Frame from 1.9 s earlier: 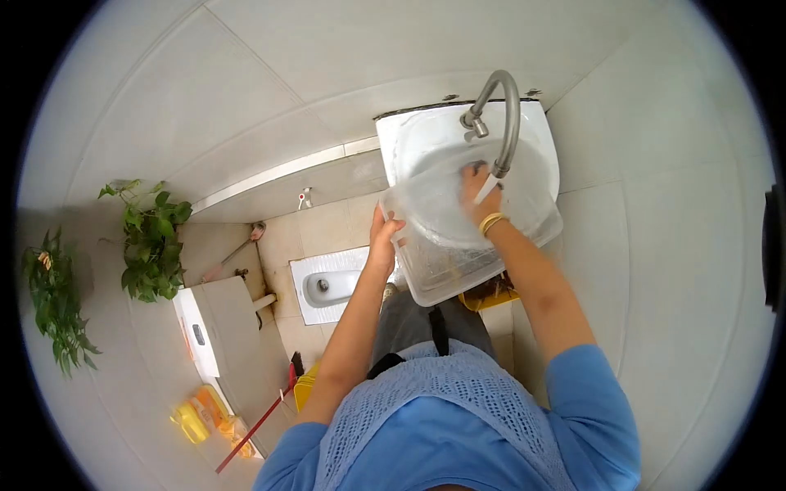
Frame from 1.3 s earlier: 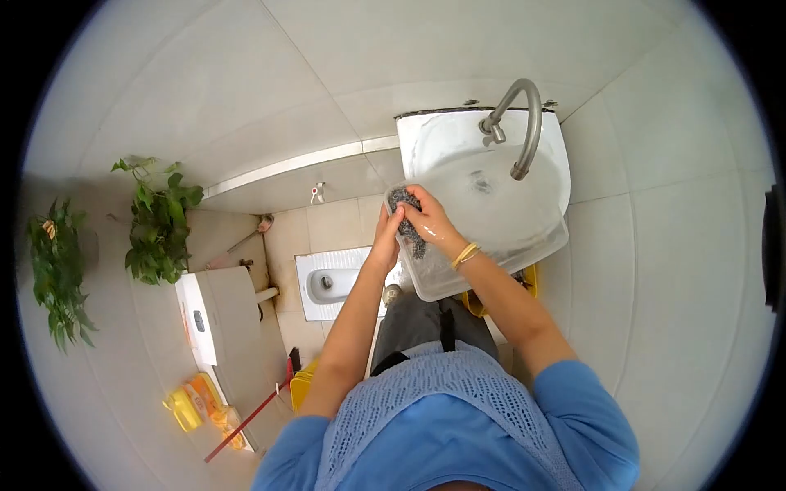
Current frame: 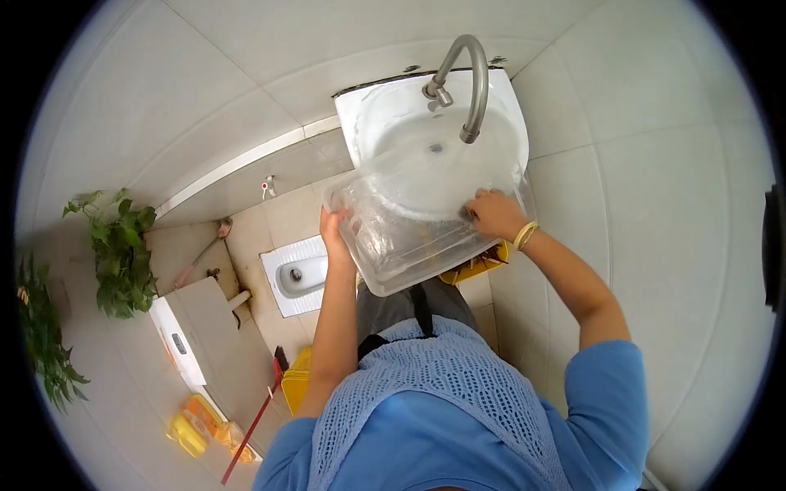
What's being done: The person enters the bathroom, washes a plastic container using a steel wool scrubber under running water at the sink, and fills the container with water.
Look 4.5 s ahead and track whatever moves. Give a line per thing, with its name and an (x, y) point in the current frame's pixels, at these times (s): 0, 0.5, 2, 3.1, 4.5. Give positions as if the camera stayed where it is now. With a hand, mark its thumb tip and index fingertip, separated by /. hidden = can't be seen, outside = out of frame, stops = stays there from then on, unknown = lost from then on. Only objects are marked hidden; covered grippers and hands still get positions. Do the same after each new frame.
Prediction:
clear plastic container: (425, 209) (426, 202) (434, 197) (390, 215) (460, 131)
steel wool scrubber: (470, 212) (380, 186) (382, 242) (436, 226) (476, 139)
left hand: (341, 213)/(332, 191) (345, 215)/(332, 191) (349, 213)/(339, 197) (305, 190)/(288, 189) (259, 170)/(260, 160)
right hand: (479, 226)/(472, 217) (384, 215)/(372, 211) (387, 264)/(380, 252) (429, 260)/(428, 255) (485, 150)/(471, 137)

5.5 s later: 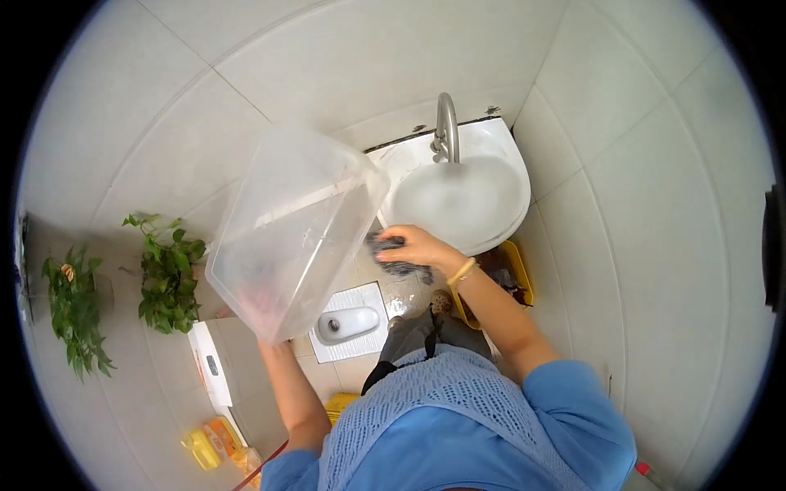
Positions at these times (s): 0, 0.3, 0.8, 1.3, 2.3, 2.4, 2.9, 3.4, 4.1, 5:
clear plastic container: (295, 231) (320, 243) (386, 224) (378, 221) (405, 228) (410, 231) (402, 237) (402, 238) (397, 234) (371, 219)
steel wool scrubber: (393, 255) (444, 221) (454, 195) (464, 192) (448, 183) (444, 160) (413, 159) (359, 183) (391, 195) (359, 181)
left hand: (259, 286)/(266, 277) (246, 269)/(261, 257) (308, 236)/(328, 236) (307, 246)/(320, 235) (338, 244)/(354, 236) (338, 246)/(353, 239) (335, 254)/(351, 246) (338, 254)/(354, 247) (334, 241)/(349, 234) (312, 207)/(325, 204)
right hand: (381, 250)/(379, 238) (442, 200)/(443, 199) (444, 204)/(447, 188) (456, 210)/(458, 202) (454, 198)/(450, 188) (449, 179)/(450, 172) (403, 175)/(409, 173) (363, 201)/(367, 198) (393, 221)/(398, 216) (349, 216)/(343, 196)

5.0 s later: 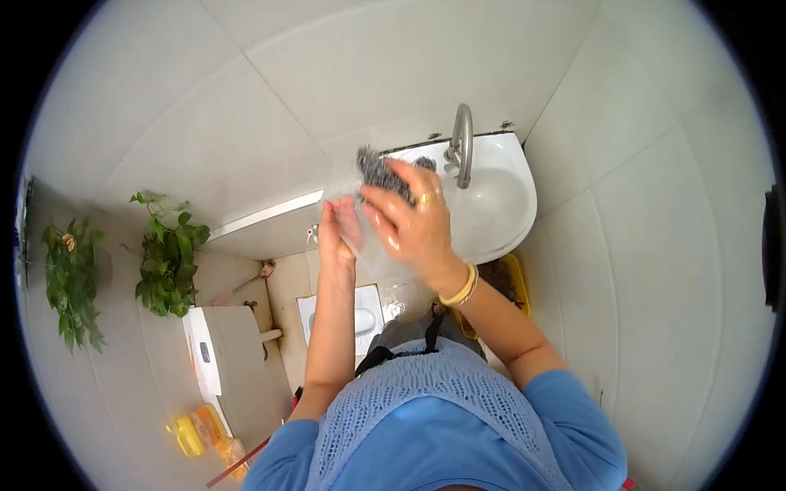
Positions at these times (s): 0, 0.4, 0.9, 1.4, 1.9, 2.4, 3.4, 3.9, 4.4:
clear plastic container: (383, 218) (419, 217) (428, 213) (455, 203) (450, 202) (433, 188) (375, 188) (371, 198) (414, 212)
steel wool scrubber: (386, 177) (489, 202) (420, 185) (517, 208) (477, 202) (474, 190) (449, 199) (433, 182) (479, 228)
left hand: (326, 202)/(340, 199) (359, 215)/(372, 209) (355, 203)/(376, 192) (389, 199)/(414, 197) (403, 193)/(415, 179) (407, 184)/(411, 177) (408, 193)/(406, 182) (383, 196)/(384, 183) (376, 215)/(381, 193)
right hand: (372, 209)/(369, 190) (469, 219)/(474, 208) (403, 214)/(403, 200) (495, 215)/(506, 204) (468, 217)/(478, 197) (466, 203)/(480, 179) (446, 197)/(458, 183) (424, 192)/(434, 179) (481, 204)/(476, 200)

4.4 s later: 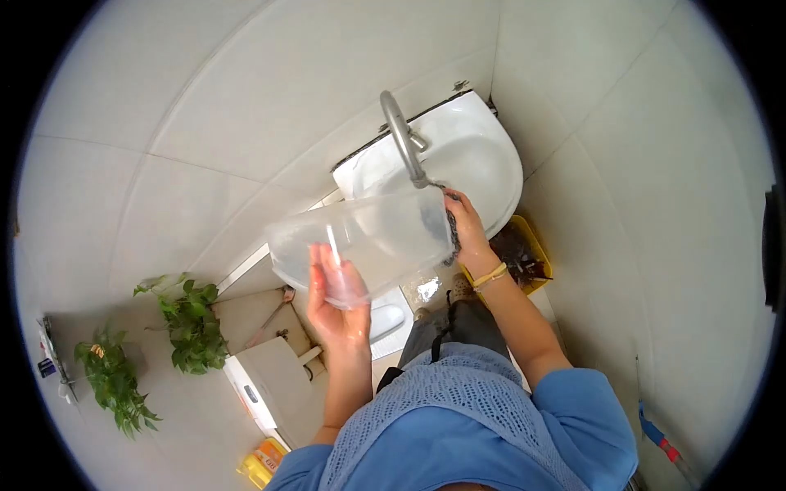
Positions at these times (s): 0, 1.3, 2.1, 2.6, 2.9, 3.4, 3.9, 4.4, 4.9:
clear plastic container: (360, 243) (356, 264) (377, 259) (427, 262) (426, 240) (430, 247) (427, 256) (412, 270) (426, 250)
steel wool scrubber: (450, 225) (447, 241) (444, 245) (486, 239) (451, 236) (459, 187) (477, 187) (439, 195) (391, 206)
left hand: (309, 272)/(309, 245) (302, 307)/(307, 290) (349, 314)/(357, 326) (387, 313)/(400, 322) (399, 297)/(405, 303) (400, 292)/(409, 297) (374, 294)/(381, 308) (356, 298)/(360, 312) (368, 283)/(381, 283)
right hand: (442, 199)/(439, 193) (449, 217)/(441, 208) (446, 246)/(454, 215) (491, 252)/(501, 214) (464, 266)/(456, 234) (464, 212)/(461, 186) (465, 168)/(464, 169) (392, 192)/(397, 190) (404, 233)/(399, 216)

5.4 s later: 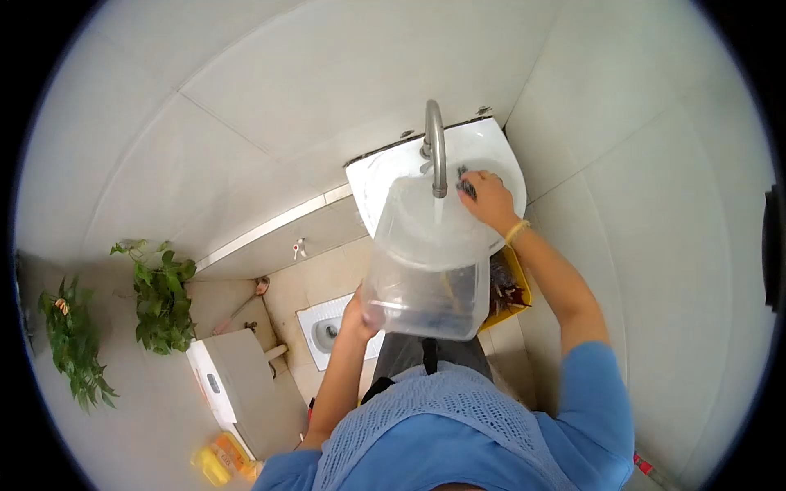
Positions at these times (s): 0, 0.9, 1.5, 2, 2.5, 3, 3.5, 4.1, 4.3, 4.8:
clear plastic container: (430, 260) (373, 236) (391, 240) (370, 259) (369, 250) (498, 210) (506, 240) (422, 246) (385, 255) (472, 241)
steel wool scrubber: (467, 185) (474, 135) stops
left hand: (362, 282)/(381, 283) (337, 288)/(357, 291) (418, 287)/(431, 279) (382, 248)/(382, 231) (366, 232)/(364, 215) (402, 207)/(420, 207) (416, 245)/(434, 249) (333, 285)/(346, 281) (314, 296)/(329, 291) (386, 253)/(403, 258)
right hand: (463, 196)/(465, 181) (452, 226)/(436, 235) (483, 240)/(460, 240) (466, 267)/(462, 251) (454, 233)/(455, 235) (581, 228)/(581, 228) (579, 277)/(589, 253) (496, 252)/(493, 254) (459, 229)/(452, 231) (551, 251)/(542, 245)

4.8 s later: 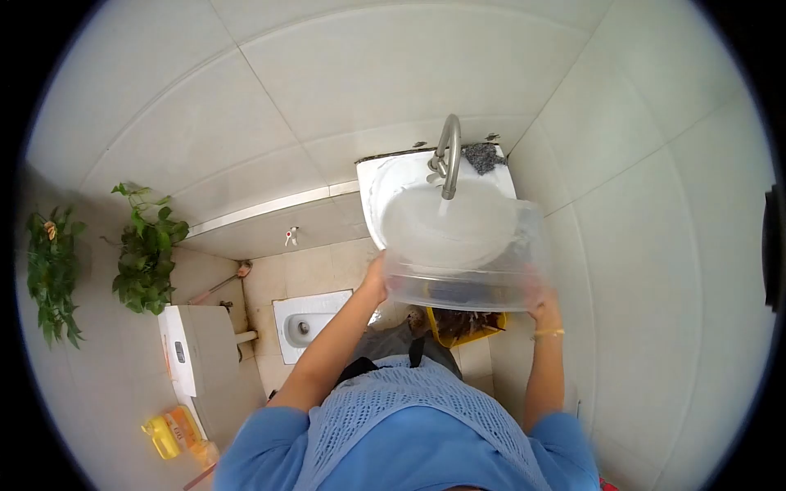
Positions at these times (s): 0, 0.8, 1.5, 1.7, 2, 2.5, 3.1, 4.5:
clear plastic container: (464, 249) (498, 274) (443, 241) (394, 237) (423, 232) (494, 246) (509, 206) (456, 241)
left hand: (384, 247)/(398, 255) (430, 204)/(447, 225) (392, 270)/(357, 249) (344, 268)/(312, 251) (353, 254)/(343, 255) (409, 256)/(421, 259) (456, 264)/(493, 272) (443, 188)/(431, 177)
right hand: (534, 271)/(527, 264) (537, 336)/(540, 330) (511, 285)/(506, 272) (465, 275)/(469, 255) (496, 268)/(501, 246) (580, 262)/(576, 249) (516, 172)/(535, 123) (529, 280)/(537, 253)

